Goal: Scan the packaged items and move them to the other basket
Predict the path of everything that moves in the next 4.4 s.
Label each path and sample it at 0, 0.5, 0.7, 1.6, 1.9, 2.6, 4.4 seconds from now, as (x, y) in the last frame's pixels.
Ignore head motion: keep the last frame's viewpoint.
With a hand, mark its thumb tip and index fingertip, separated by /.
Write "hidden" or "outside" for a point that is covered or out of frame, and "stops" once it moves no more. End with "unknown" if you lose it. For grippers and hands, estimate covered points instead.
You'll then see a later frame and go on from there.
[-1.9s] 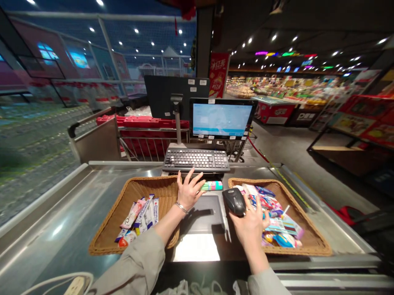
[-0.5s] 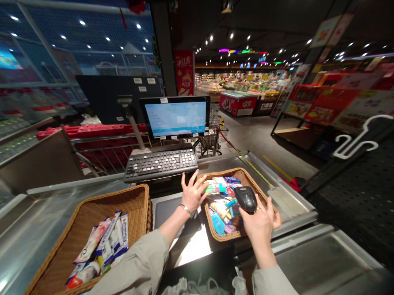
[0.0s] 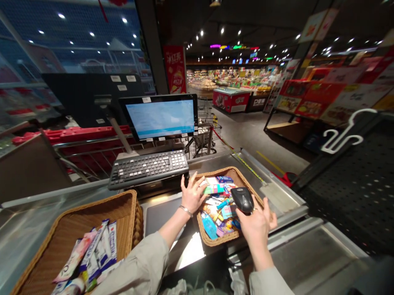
black handheld barcode scanner: (243, 199) (245, 198) (246, 198) (238, 192) (223, 189) (176, 200) (153, 214)
green and pink candy tube: (213, 189) (219, 187) stops
left hand: (208, 193)/(208, 186) (215, 190)/(214, 183) (216, 190)/(215, 183) (210, 186)/(209, 178) (196, 189)/(194, 179) (139, 216)/(134, 206) outside/(80, 281)
right hand: (239, 204)/(248, 198) (242, 204)/(248, 200) (242, 203)/(248, 200) (235, 199)/(242, 193) (220, 195)/(228, 188) (173, 209)/(180, 197) (149, 224)/(158, 213)

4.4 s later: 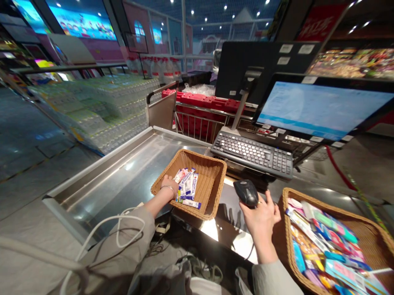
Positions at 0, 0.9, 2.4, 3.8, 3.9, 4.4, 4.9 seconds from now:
black handheld barcode scanner: (246, 193) (251, 193) (257, 196) (258, 197) (258, 198) (258, 200) (259, 201)
white egg-shaped candy: hidden hidden (187, 184) (233, 175) (235, 175) (239, 177) (240, 177)
left hand: (178, 202)/(178, 191) (186, 191)/(186, 182) (183, 189)/(187, 182) (227, 180)/(229, 168) (229, 181)/(231, 169) (232, 182)/(235, 170) (234, 182)/(236, 170)
right hand: (244, 199)/(249, 195) (249, 198)/(253, 196) (254, 201)/(259, 198) (258, 208)/(259, 200) (258, 209)/(259, 201) (259, 211)/(259, 200) (260, 212)/(259, 198)

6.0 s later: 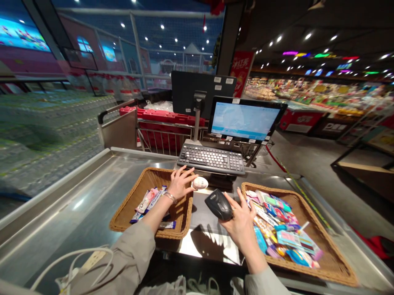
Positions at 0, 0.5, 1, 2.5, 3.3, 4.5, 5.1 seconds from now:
black handheld barcode scanner: (219, 205) (218, 207) (218, 208) (215, 202) (213, 195) (240, 205) (247, 206)
white egg-shaped candy: (200, 183) (198, 185) (197, 184) (196, 177) (202, 171) (226, 173) (231, 173)
left hand: (195, 188)/(197, 176) (193, 190)/(196, 177) (192, 189)/(194, 177) (192, 184)/(190, 173) (201, 178)/(193, 169) (223, 180)/(217, 170) (228, 180)/(222, 170)
right hand: (224, 215)/(220, 204) (222, 219)/(217, 210) (223, 218)/(219, 209) (217, 212)/(216, 199) (214, 203)/(214, 195) (238, 212)/(242, 205) (243, 211)/(246, 204)

